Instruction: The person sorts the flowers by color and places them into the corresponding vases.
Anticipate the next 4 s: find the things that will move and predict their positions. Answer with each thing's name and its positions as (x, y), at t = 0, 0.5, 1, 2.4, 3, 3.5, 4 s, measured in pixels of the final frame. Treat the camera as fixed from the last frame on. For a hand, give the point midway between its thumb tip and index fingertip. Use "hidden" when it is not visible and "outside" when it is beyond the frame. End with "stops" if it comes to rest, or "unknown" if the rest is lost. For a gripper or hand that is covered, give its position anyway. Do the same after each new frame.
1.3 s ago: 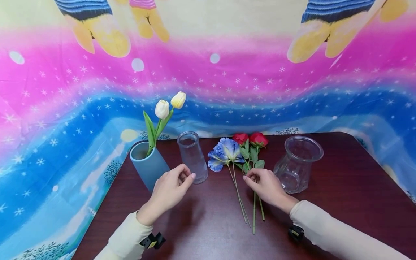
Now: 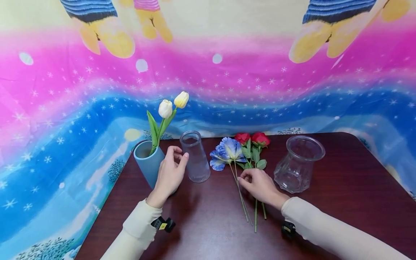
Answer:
blue iris flower: (232, 152) (232, 152) (232, 152) (232, 151) (232, 152) (236, 148) (240, 139)
left hand: (187, 153) (187, 140) stops
right hand: (241, 181) (241, 180) (240, 179) (241, 179) (240, 180) (243, 178) (243, 172)

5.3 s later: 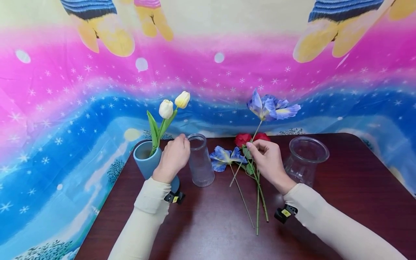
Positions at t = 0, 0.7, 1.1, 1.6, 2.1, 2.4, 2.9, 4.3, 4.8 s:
blue iris flower: (267, 112) (277, 89) (277, 83) (267, 77) (234, 90) (221, 98) (213, 105) (197, 127) (197, 127)
right hand: (251, 149) (248, 125) (243, 117) (231, 110) (210, 124) (204, 131) (200, 137) (215, 139) (228, 149)

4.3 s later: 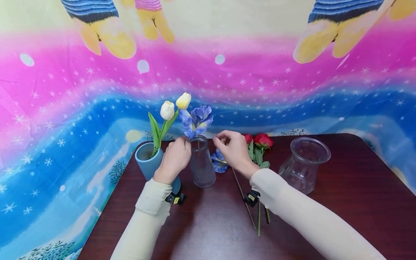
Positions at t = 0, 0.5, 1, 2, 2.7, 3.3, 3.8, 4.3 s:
blue iris flower: (220, 162) (220, 162) (220, 162) (227, 160) (225, 157) (227, 148) (237, 131) (250, 112)
right hand: (216, 139) (229, 150) (238, 171) (242, 190) (243, 188) (242, 182) (247, 171) (248, 158)

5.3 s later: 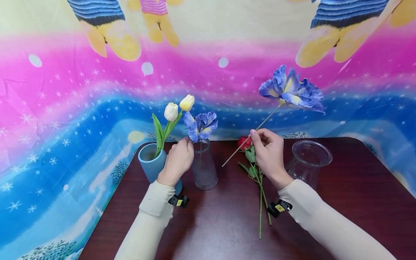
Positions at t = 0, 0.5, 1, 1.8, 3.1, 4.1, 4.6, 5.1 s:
blue iris flower: (289, 95) (292, 92) (287, 93) (256, 104) (218, 107) (214, 133) (209, 142) (206, 143)
left hand: (193, 141) (193, 142) (193, 142) (193, 142) (192, 146) (192, 146) (191, 148) (188, 151)
right hand: (253, 135) (249, 125) (240, 123) (221, 133) (205, 142) (212, 137) (217, 150) (226, 154)

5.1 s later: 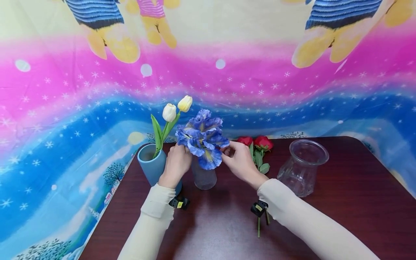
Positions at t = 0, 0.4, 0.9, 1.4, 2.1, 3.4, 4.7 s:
left hand: (186, 151) (187, 150) (188, 153) (190, 157) (191, 166) (215, 186) (239, 190)
right hand: (224, 154) (225, 154) (227, 155) (233, 158) (240, 167) (257, 186) (303, 157)

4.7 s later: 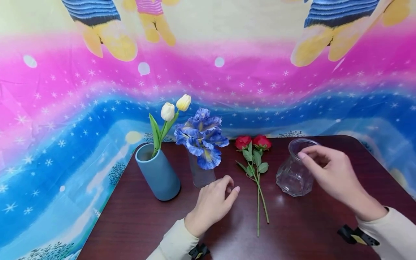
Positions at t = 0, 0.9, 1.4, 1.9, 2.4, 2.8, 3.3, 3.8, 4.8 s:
red rose with leafy stem: (248, 155) (248, 155) (248, 155) (248, 155) (248, 155) (247, 153) (244, 153) (241, 149) (237, 126)
left hand: (239, 190) (250, 187) (251, 184) (254, 181) (257, 182) (260, 184) (259, 183) (266, 177) (272, 156)
right hand: (302, 156) (320, 139) (320, 146) (316, 146) stops

